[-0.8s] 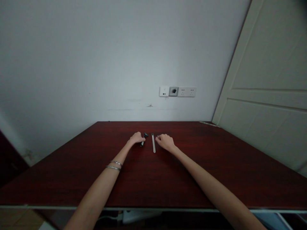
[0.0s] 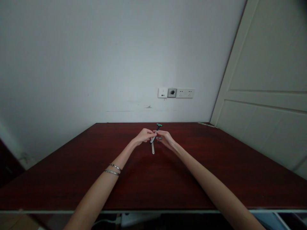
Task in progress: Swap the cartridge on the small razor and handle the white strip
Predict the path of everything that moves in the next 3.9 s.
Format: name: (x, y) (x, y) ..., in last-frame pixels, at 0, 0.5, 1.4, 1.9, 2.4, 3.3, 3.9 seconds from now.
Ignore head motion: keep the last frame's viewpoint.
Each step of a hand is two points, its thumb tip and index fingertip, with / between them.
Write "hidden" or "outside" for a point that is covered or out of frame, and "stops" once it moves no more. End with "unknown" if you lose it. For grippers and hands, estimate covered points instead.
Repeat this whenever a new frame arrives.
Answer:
silver and black razor handle: (155, 134) (158, 135) (159, 140) (159, 141) (162, 138) (163, 137) (163, 131)
small dark razor cartridge: (159, 125) (158, 124) (155, 130) (153, 132) (145, 136) (143, 142) (143, 142)
left hand: (158, 134)/(155, 138) (147, 126)/(150, 131) (150, 124)/(158, 125) (152, 126)/(160, 127) (148, 131)/(151, 130) (137, 128)/(145, 132) (149, 129)/(150, 130)
right hand: (157, 132)/(153, 132) (157, 131)/(157, 134) (156, 131)/(155, 138) (156, 132)/(155, 139) (160, 128)/(157, 136) (162, 128)/(159, 135) (163, 126)/(161, 128)

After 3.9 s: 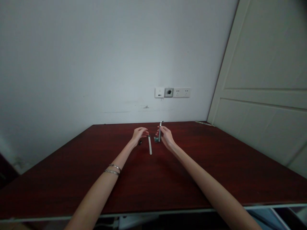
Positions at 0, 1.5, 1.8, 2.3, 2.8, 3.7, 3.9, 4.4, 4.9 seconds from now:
silver and black razor handle: (160, 131) (149, 131) (149, 132) (149, 134) stops
flat white toothbrush (white strip): (150, 144) (151, 149) (153, 147) (165, 124) (161, 129) (165, 131) (162, 130) (160, 130) (160, 132)
left hand: (146, 129)/(147, 130) (152, 130)/(152, 128) (152, 131)/(152, 130) (151, 135)/(151, 132) (151, 136)/(153, 133) (152, 136)/(154, 135) (152, 135)/(154, 135) (151, 136)/(153, 135) (150, 136)/(152, 135)
right hand: (160, 126)/(158, 128) (150, 144)/(151, 140) (150, 144)/(151, 138) (168, 128)/(164, 124) (168, 132)/(162, 127) (169, 132)/(164, 129) (167, 132)/(162, 128) stops

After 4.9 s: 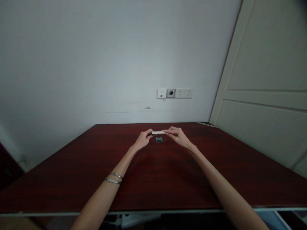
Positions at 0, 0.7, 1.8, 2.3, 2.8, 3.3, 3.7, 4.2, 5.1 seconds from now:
flat white toothbrush (white strip): (163, 132) (164, 131) (167, 130) (165, 130) (164, 130) (164, 129) (166, 130) (169, 129) (161, 127)

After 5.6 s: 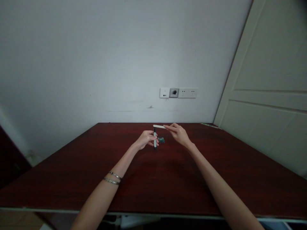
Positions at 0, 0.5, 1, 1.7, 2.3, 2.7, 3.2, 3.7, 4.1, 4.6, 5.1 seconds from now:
flat white toothbrush (white strip): (164, 127) (166, 127) (167, 127) (171, 127) (165, 131) (166, 131) (167, 129) (168, 136) (162, 143) (163, 140) (162, 142)
right hand: (169, 130)/(164, 125) (170, 130)/(165, 125) (171, 129)/(167, 125) (174, 129)/(170, 125) (169, 134)/(164, 130) (170, 134)/(166, 129) (171, 134)/(167, 128) (165, 132)/(165, 135) (160, 138)/(160, 142) stops

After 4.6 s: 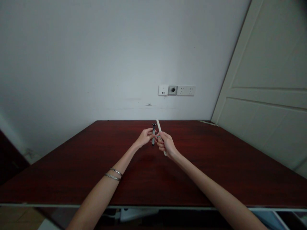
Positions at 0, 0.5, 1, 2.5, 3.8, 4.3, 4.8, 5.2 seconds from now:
flat white toothbrush (white strip): (161, 136) (160, 138) (160, 140) (161, 136) (160, 133) (164, 133) (168, 133) (164, 136)
right hand: (159, 133)/(158, 138) (158, 132)/(158, 138) (159, 135)/(158, 140) (159, 134)/(158, 139) (161, 130)/(159, 135) (162, 131)/(160, 136) (167, 132)/(165, 125) (164, 135)/(161, 127)

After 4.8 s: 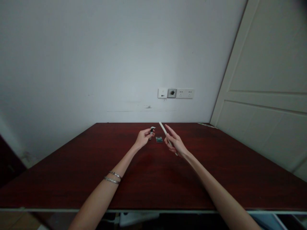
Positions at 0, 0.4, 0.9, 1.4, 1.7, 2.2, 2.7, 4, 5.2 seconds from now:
flat white toothbrush (white strip): (167, 136) (164, 138) (162, 140) (166, 129) (164, 132) (165, 131) (166, 129) (161, 128) (166, 130)
left hand: (154, 135)/(154, 132) (157, 137)/(157, 134) (157, 138)/(157, 135) (153, 136)/(156, 135) (153, 137)/(156, 136) (151, 136)/(154, 134) (152, 136)/(154, 133) (157, 138)/(157, 137) (156, 139)/(156, 138)
right hand: (167, 134)/(165, 127) (163, 137)/(161, 130) (162, 139)/(158, 132) (168, 131)/(162, 127) (167, 134)/(161, 131) (167, 132)/(162, 129) (167, 131)/(162, 127) (164, 130)/(158, 125) (165, 132)/(161, 128)

